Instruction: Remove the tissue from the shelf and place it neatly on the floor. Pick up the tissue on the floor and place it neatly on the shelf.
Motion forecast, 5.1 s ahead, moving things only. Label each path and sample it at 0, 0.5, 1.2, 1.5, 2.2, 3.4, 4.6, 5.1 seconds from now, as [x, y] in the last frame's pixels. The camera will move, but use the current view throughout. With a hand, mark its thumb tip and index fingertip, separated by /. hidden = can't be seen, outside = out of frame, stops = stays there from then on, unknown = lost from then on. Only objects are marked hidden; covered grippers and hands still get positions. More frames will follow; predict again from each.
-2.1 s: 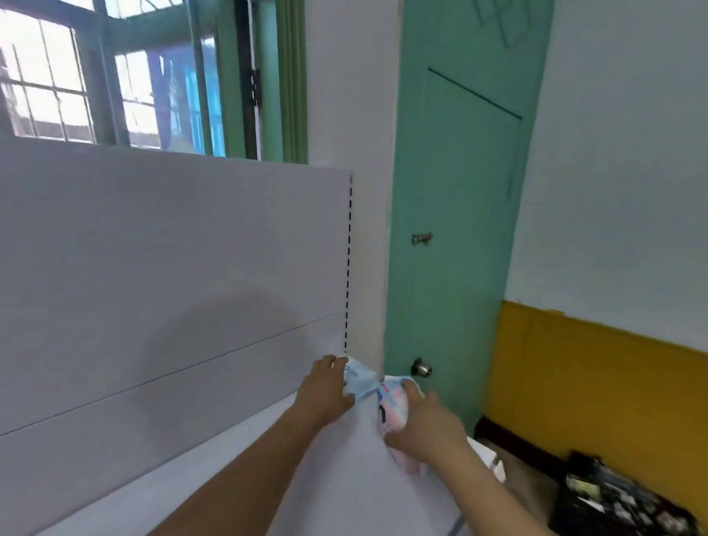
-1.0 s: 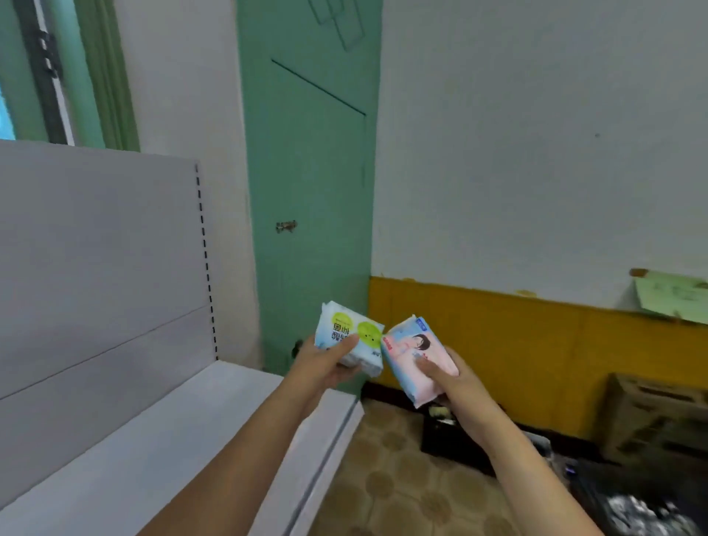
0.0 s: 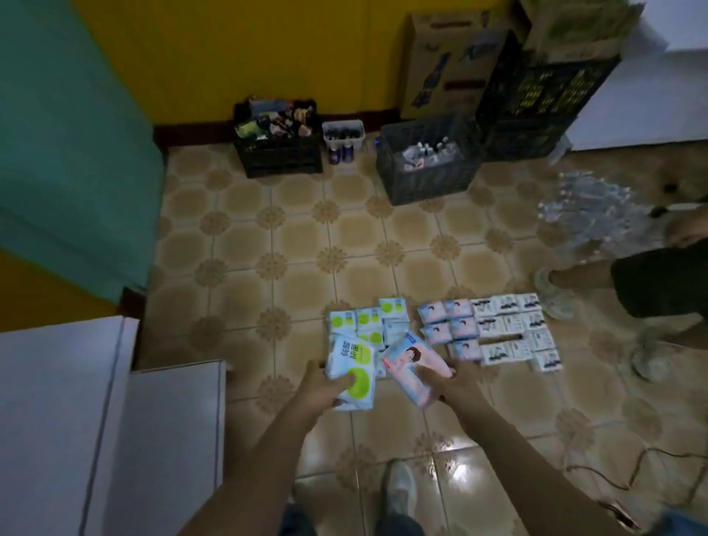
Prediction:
blue tissue pack with green circles: [352, 370] [345, 405] [345, 395] [345, 395] [345, 395] hidden hidden hidden
pink tissue pack: [416, 368] [395, 414] [412, 372] [445, 352] [441, 354] [534, 326] [534, 326] hidden
white tissue pack with cat print: [539, 339] [539, 339] [539, 339] [539, 339] [539, 339] [539, 339] [641, 298] outside
white tissue pack with cat print: [547, 360] [547, 360] [547, 360] [547, 360] [547, 360] [547, 360] [667, 319] outside
left hand: [357, 374]/[339, 365] [343, 398]/[338, 397] [406, 367]/[402, 366] [446, 351]/[432, 350] [441, 359]/[437, 358] [560, 352]/[552, 347] [648, 305]/[627, 289] outside
right hand: [412, 372]/[426, 368] [388, 408]/[401, 406] [413, 368]/[419, 361] [451, 350]/[458, 354] [451, 362]/[454, 352] [602, 345]/[613, 340] [671, 331]/[683, 307] outside

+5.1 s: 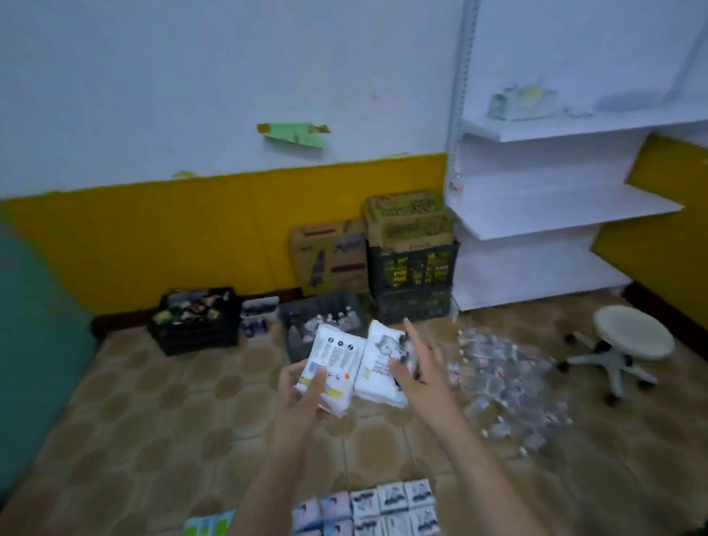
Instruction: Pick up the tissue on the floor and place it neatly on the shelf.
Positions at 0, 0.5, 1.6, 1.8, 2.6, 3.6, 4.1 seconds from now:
white tissue pack with cat print: [331, 368] outside hidden hidden hidden hidden hidden
white tissue pack with cat print: [386, 364] outside hidden hidden hidden hidden hidden
left hand: [324, 372]/[317, 370] outside unknown
right hand: [386, 357]/[405, 317] outside unknown

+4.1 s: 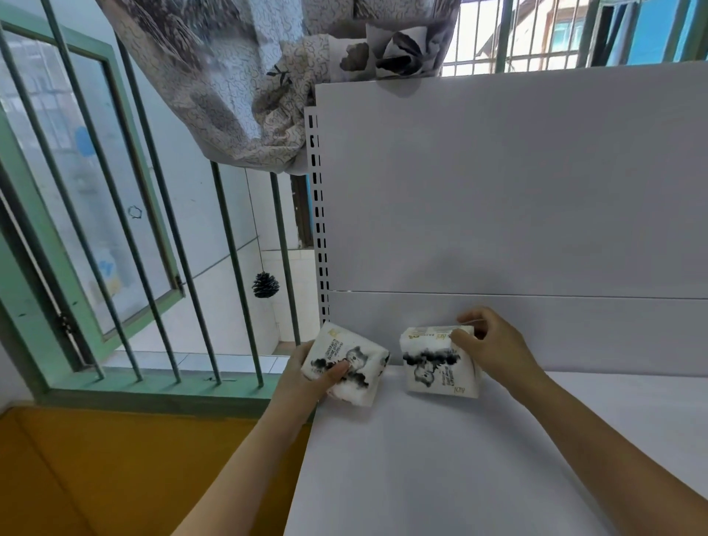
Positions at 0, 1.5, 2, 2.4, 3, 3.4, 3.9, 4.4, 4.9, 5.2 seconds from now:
white tissue pack with cat print: [346, 364] [359, 357] [356, 355] [359, 356] [353, 350] stops
white tissue pack with cat print: [440, 360] [491, 360] [424, 359] [427, 359] [417, 357] stops
left hand: [349, 365]/[331, 345] [360, 370]/[336, 341] [361, 370]/[344, 343] [338, 342]/[303, 311] outside unknown
right hand: [453, 331]/[458, 319] [496, 368]/[515, 334] [430, 378]/[451, 351] [455, 354]/[461, 337] outside unknown

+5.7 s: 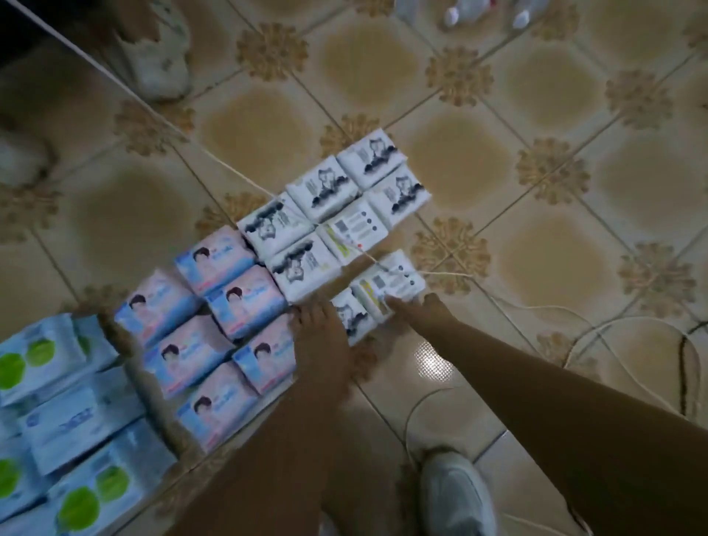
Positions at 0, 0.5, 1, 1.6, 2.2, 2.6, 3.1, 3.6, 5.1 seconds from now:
white tissue pack with cat print: [351, 316] [390, 357] hidden hidden hidden hidden hidden hidden hidden
white tissue pack with cat print: [391, 283] [437, 306] hidden hidden hidden hidden hidden hidden hidden
left hand: [345, 326]/[322, 301] [384, 399]/[368, 327] unknown
right hand: [375, 294]/[405, 302] [427, 304]/[449, 315] unknown

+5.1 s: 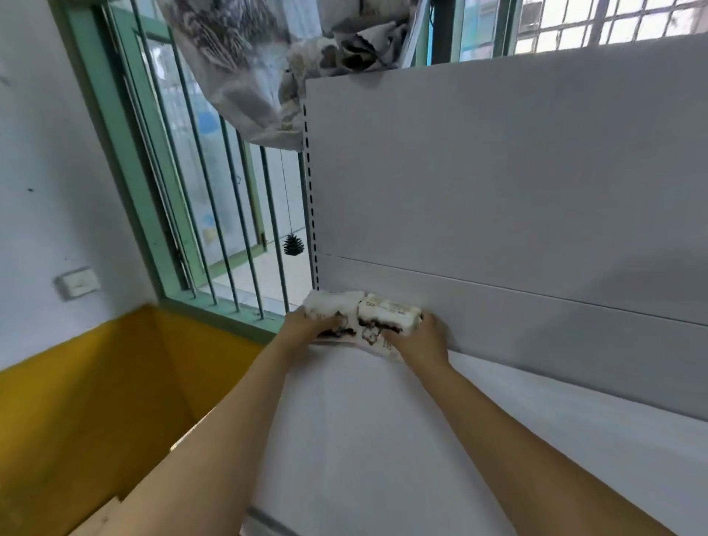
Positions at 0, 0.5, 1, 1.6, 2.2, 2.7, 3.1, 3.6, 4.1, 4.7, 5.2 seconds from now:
white tissue pack with cat print: [333, 315] [600, 357] outside outside outside outside stops
white tissue pack with cat print: [387, 323] outside hidden outside outside outside stops
left hand: [346, 321]/[322, 308] [682, 373]/[655, 363] outside outside outside unknown
right hand: [382, 335]/[412, 318] outside unknown

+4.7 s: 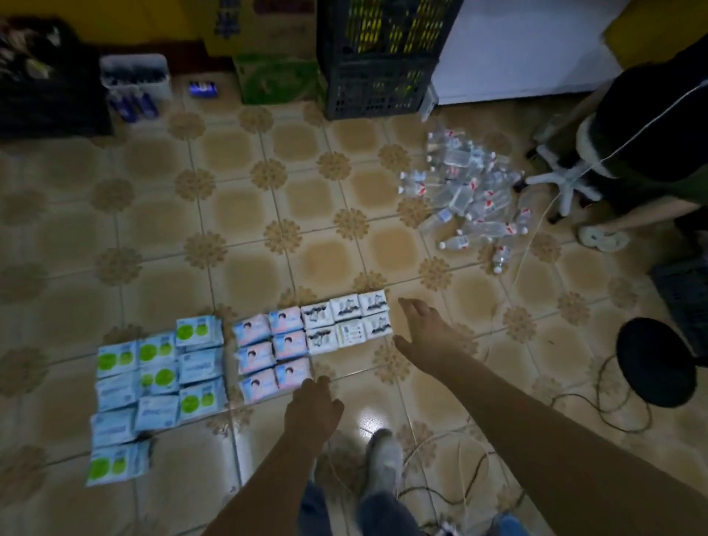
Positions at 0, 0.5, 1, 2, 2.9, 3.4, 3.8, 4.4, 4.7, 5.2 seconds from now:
left hand: [340, 398]/[325, 382] [327, 343]/[330, 355] [324, 339]/[322, 339] unknown
right hand: [395, 333]/[402, 295] [352, 349]/[350, 319] [355, 345]/[348, 319] unknown

